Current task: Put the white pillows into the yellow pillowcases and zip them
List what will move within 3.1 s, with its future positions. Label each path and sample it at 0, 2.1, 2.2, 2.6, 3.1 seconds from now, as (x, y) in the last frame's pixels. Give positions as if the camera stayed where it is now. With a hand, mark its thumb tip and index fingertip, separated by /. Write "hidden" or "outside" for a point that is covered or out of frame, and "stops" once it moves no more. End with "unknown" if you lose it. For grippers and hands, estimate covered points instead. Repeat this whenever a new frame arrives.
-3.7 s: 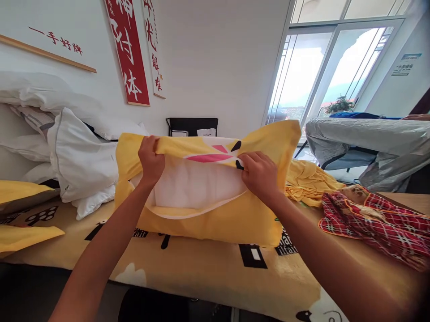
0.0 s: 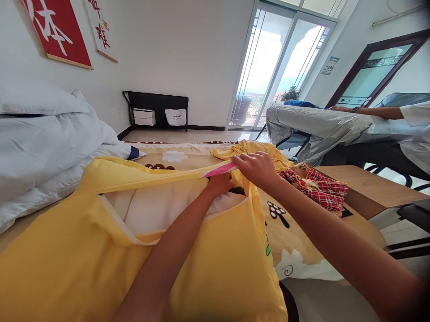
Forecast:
yellow pillowcase with rabbit print: (161, 250) (144, 248) (143, 248) (145, 246) (144, 243)
white pillow: (161, 210) hidden (141, 217) (139, 211) (133, 214)
right hand: (241, 161)/(237, 163) (217, 147)/(213, 153) (219, 148)/(218, 154) (209, 149)/(205, 146) (210, 152)/(207, 155)

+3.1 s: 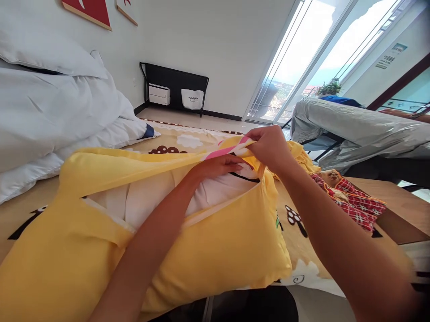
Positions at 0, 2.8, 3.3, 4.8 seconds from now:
yellow pillowcase with rabbit print: (161, 231) (182, 220) (173, 220) (182, 220)
white pillow: (151, 199) hidden (164, 183) hidden
right hand: (245, 142)/(240, 145) (235, 163)/(231, 161) (240, 156)/(240, 162) (256, 141)/(256, 144)

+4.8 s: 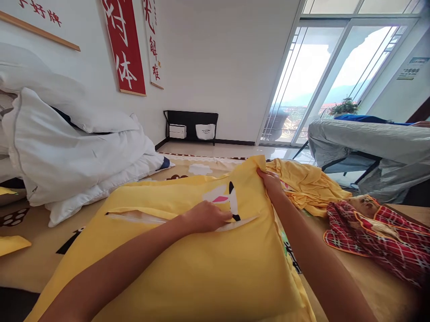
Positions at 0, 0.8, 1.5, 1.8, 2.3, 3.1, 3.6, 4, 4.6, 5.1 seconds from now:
yellow pillowcase with rabbit print: (185, 246) (188, 246) (183, 253) (183, 248) (183, 249) (182, 243) (177, 236) (175, 236) (175, 234) (183, 235)
left hand: (226, 224)/(222, 224) (211, 170)/(201, 179) (210, 175)/(205, 181) (254, 150)/(241, 156) (270, 144)/(260, 150) (247, 125)/(239, 134) (235, 114)/(226, 125) (235, 111)/(227, 121) (218, 103)/(213, 112) (221, 108)/(216, 116)
right hand: (253, 169)/(254, 172) (271, 159)/(273, 162) (269, 150)/(272, 156) (274, 138)/(276, 147) (276, 175)/(269, 176) (276, 259)/(268, 250) (291, 251)/(282, 247) (302, 251)/(286, 243) (293, 246)/(284, 243) (291, 248)/(279, 237)

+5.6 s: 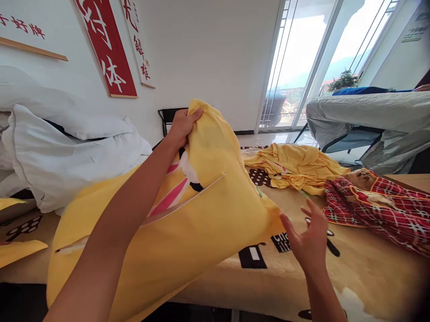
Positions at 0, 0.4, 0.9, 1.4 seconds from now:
yellow pillowcase with rabbit print: (168, 224) (161, 221) (137, 230) (140, 234)
left hand: (207, 108)/(202, 116) (230, 105)/(223, 113) (224, 115)/(215, 119) (226, 121)/(222, 124)
right hand: (278, 216)/(289, 201) (211, 220)/(209, 211) (224, 242)/(236, 243) (232, 239)/(241, 246)

